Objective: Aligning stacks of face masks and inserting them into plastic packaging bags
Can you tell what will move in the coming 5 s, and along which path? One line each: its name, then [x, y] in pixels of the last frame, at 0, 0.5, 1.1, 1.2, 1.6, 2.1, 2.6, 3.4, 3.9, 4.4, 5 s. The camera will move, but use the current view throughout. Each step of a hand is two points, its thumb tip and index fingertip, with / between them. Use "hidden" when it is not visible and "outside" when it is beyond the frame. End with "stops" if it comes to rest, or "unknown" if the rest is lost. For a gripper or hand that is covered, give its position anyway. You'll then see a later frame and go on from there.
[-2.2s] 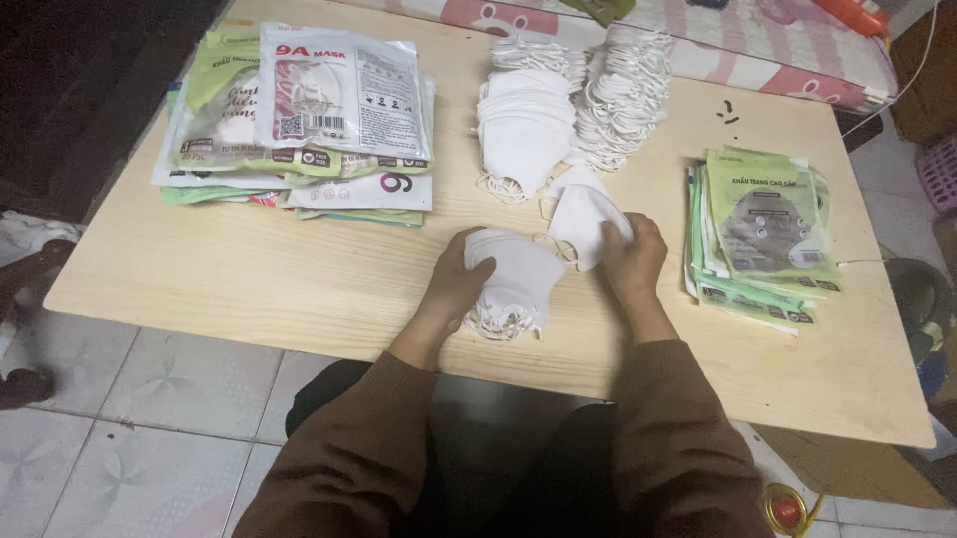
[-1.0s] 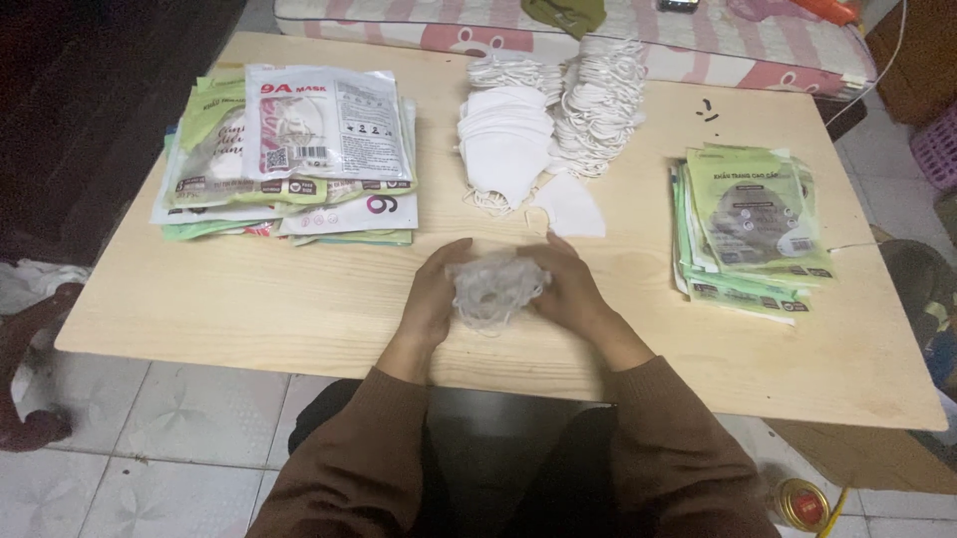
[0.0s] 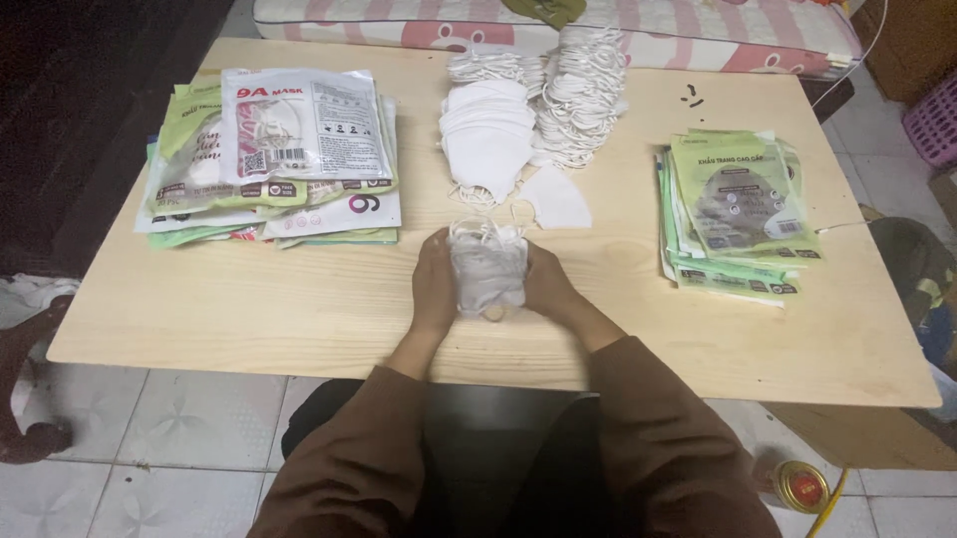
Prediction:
stack of white face masks: [489, 267] [494, 269] [497, 278] [489, 280] [486, 271] [494, 250] [467, 294] [469, 306] [472, 307] [471, 309] [475, 314]
left hand: [433, 237]/[449, 229] [444, 237]/[454, 231] [418, 232]/[426, 235] [419, 223]/[455, 239] [466, 261]/[456, 244] [466, 243]/[438, 222] [424, 243]/[451, 251] [433, 245]/[469, 262] stops
right hand: [487, 295]/[494, 260] [485, 299]/[501, 258] [513, 280]/[511, 254] [507, 274]/[502, 251] [568, 231]/[556, 209] [506, 262]/[520, 243] [455, 319]/[460, 288] [488, 300]/[477, 256] [479, 330]/[472, 292] [488, 300]/[473, 287] [492, 306]/[480, 287]

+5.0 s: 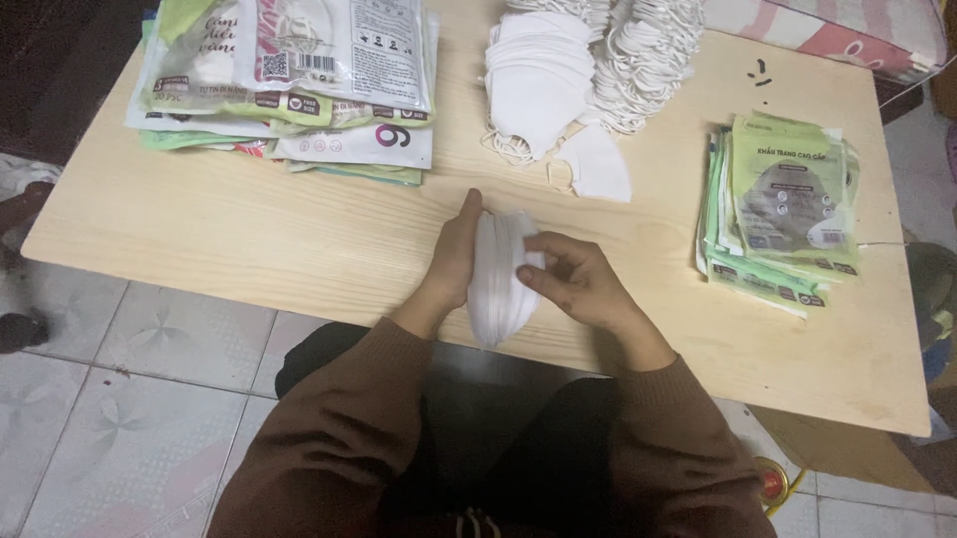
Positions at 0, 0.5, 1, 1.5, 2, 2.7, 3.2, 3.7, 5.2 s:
stack of white face masks: [501, 276] [502, 275] [501, 272] [502, 274] [504, 272] [504, 272] [503, 271] [502, 270] [515, 260]
left hand: [467, 193]/[495, 222] [472, 196]/[494, 219] [470, 195]/[493, 218] [471, 196]/[494, 221] [466, 194]/[486, 216] [472, 192]/[486, 212] [471, 194]/[490, 213] [473, 191]/[489, 211] [485, 189]/[495, 198]
right hand: [524, 272]/[515, 250] [508, 285]/[505, 251] [517, 266]/[503, 248] [524, 273]/[518, 231] [516, 276]/[511, 232] [512, 277]/[507, 236] [512, 276]/[504, 238] [520, 272]/[508, 233] [518, 258]/[522, 208]

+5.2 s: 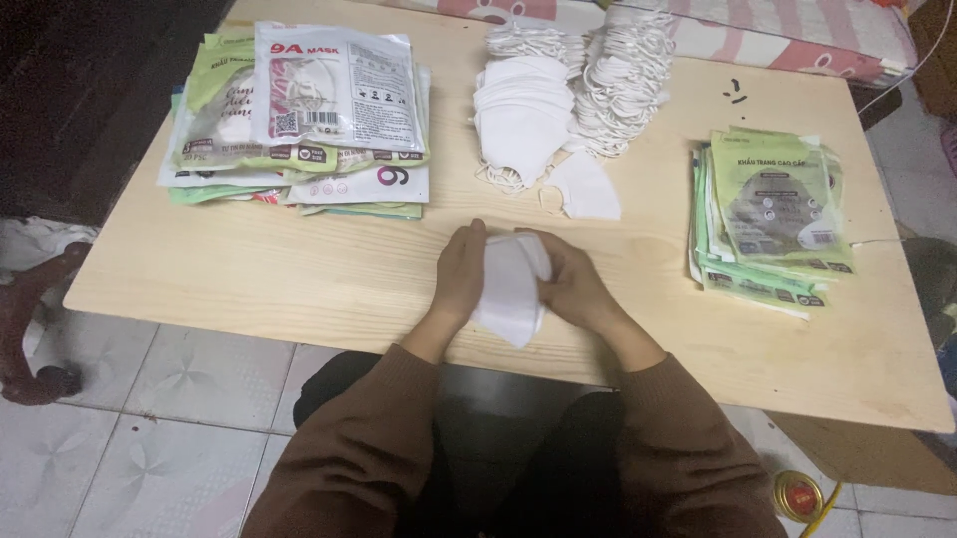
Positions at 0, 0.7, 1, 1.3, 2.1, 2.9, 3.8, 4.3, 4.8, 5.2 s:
stack of white face masks: [510, 281] [509, 227] [515, 244] [506, 236] [518, 242] [474, 211] [454, 199] [529, 270] [537, 277] [595, 222]
single white face mask: hidden [520, 297] [520, 297] [520, 297] [583, 214] [564, 222] stops
green plastic mask bag: [778, 199] [778, 199] [778, 199] [778, 199] [778, 199] [779, 198] [522, 305] [508, 327] stops
left hand: [475, 217]/[487, 225] [527, 255]/[490, 227] [523, 275]/[500, 247] [504, 252]/[490, 225] [494, 270]/[488, 236] [490, 238]/[461, 209] [476, 224]/[451, 191] [537, 299]/[533, 278] [537, 300]/[535, 275] [538, 278]/[503, 230]
right hand: [512, 278]/[513, 232] [535, 256]/[549, 217] [511, 279]/[531, 219] [512, 266]/[534, 210] [626, 210]/[637, 190] [777, 272]/[771, 269] [552, 232]/[548, 218] [532, 295]/[525, 259] [533, 334]/[524, 273] [593, 231]/[603, 201]

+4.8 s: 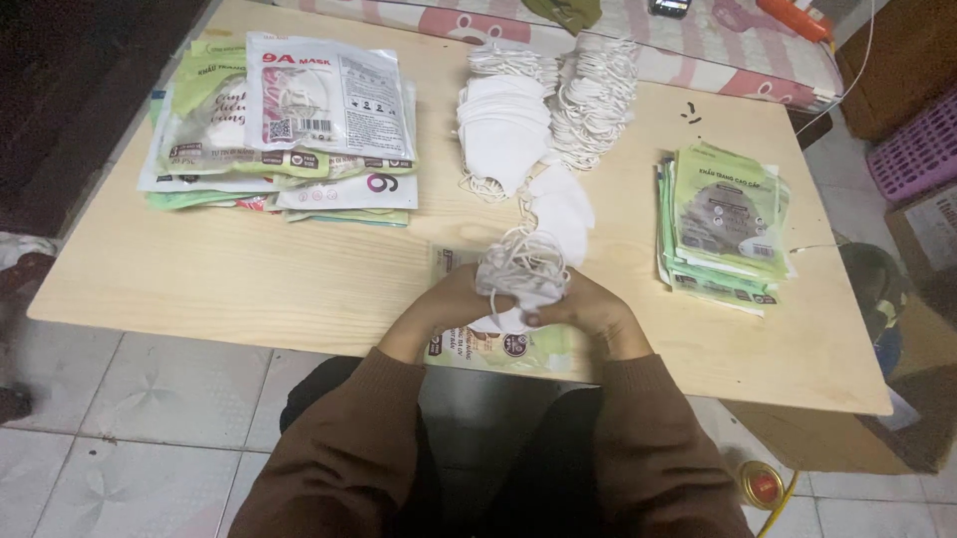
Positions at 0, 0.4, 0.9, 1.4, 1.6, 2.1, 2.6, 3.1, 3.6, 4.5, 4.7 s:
stack of white face masks: [520, 281] [574, 229] [596, 224] [601, 221] [597, 225] [597, 224] [574, 235] [543, 259] [533, 261] [509, 272] [505, 273]
green plastic mask bag: [501, 332] [501, 332] [504, 304] [496, 304] [484, 307] [467, 285] [478, 296] [442, 301] [447, 298] stops
left hand: [522, 302]/[518, 279] [524, 280]/[488, 237] [569, 357]/[563, 311] [574, 354]/[571, 300] [542, 341]/[555, 296] [523, 309]/[519, 289] [507, 319]/[508, 298] [494, 278]/[489, 269] [499, 298]/[483, 256] [469, 284]/[458, 238] [490, 290]/[484, 243]
right hand: [519, 335]/[508, 277] [572, 236]/[580, 209] [586, 241]/[604, 209] [625, 229]/[610, 222] [605, 229]/[605, 217] [612, 227]/[611, 217] [579, 244]/[590, 232] [546, 272]/[550, 254] [543, 266]/[540, 247] [506, 288]/[510, 261] [495, 293]/[514, 261]

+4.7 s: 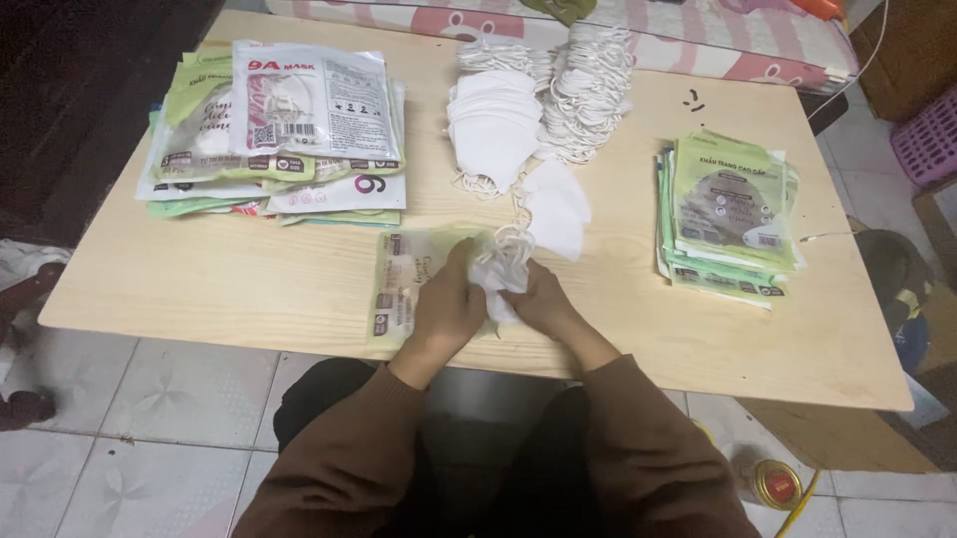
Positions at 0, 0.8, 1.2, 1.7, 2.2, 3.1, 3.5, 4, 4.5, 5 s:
stack of white face masks: [499, 269] [486, 283] [449, 284] [457, 299] [491, 379] [500, 310] [523, 289] [540, 272] [526, 278] [516, 125]
green plastic mask bag: [431, 288] [425, 289] [449, 279] [466, 294] [497, 365] [502, 293] [529, 266] [546, 249] [530, 255] [519, 105]
left hand: [478, 286]/[473, 240] [497, 296]/[489, 237] [505, 303]/[508, 254] [536, 328]/[552, 276] [522, 306]/[499, 288] [481, 254]/[482, 258] [493, 277]/[489, 261] [501, 301]/[495, 268] [498, 292]/[487, 264] [500, 235]/[509, 247]
right hand: [489, 290]/[509, 257] [488, 286]/[484, 274] [502, 286]/[498, 276] [540, 309]/[538, 301] [523, 273]/[523, 267] [521, 264]/[529, 244] [563, 247]/[567, 232] [586, 229]/[587, 222] [570, 240]/[568, 234] [537, 152]/[557, 131]

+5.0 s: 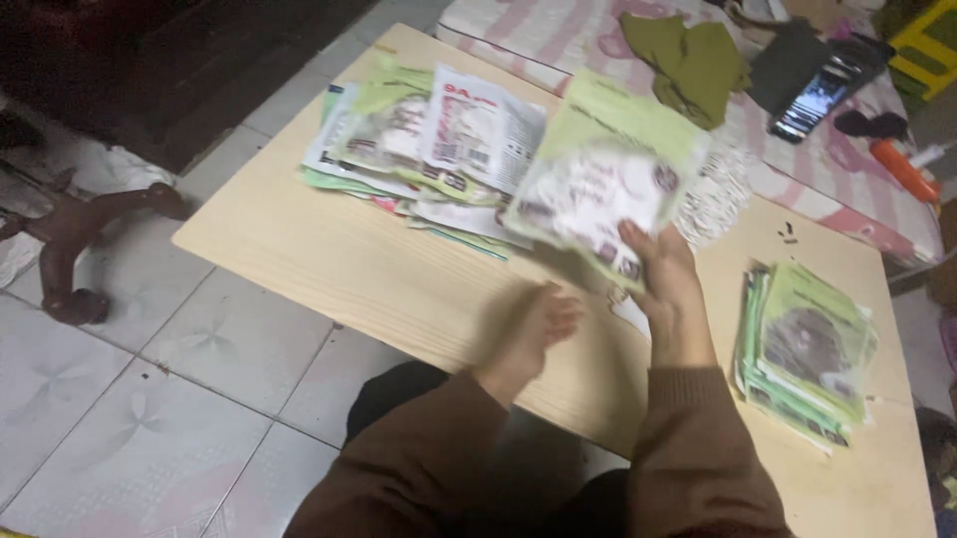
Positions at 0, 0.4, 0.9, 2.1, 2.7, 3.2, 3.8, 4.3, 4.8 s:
stack of white face masks: [601, 194] [492, 117] [364, 120] stops
green plastic mask bag: [606, 176] [496, 111] [363, 115] stops
thick stack of white face masks: [596, 203] [596, 203] [596, 203] [541, 178] [572, 233] [590, 198] [597, 231] [652, 237] [652, 237]
small stack of white face masks: [598, 156] [598, 156] [598, 156] [598, 156] [598, 156] [598, 156] [606, 81] [687, 243] [713, 231]
left hand: [560, 286]/[563, 296] [593, 315]/[592, 306] [578, 318]/[575, 312] [495, 307]/[497, 295] [494, 267]/[493, 260] [596, 278]/[589, 229] [584, 307]/[592, 271] [551, 259]/[553, 246] [579, 265]/[565, 254]
right hand: [617, 221]/[633, 201] [510, 115]/[532, 111] [564, 138]/[574, 121] [542, 199]/[568, 147] [573, 264]/[588, 209] [568, 151]/[573, 123] [589, 137]/[617, 112] [644, 281]/[672, 251] [595, 285]/[612, 239]

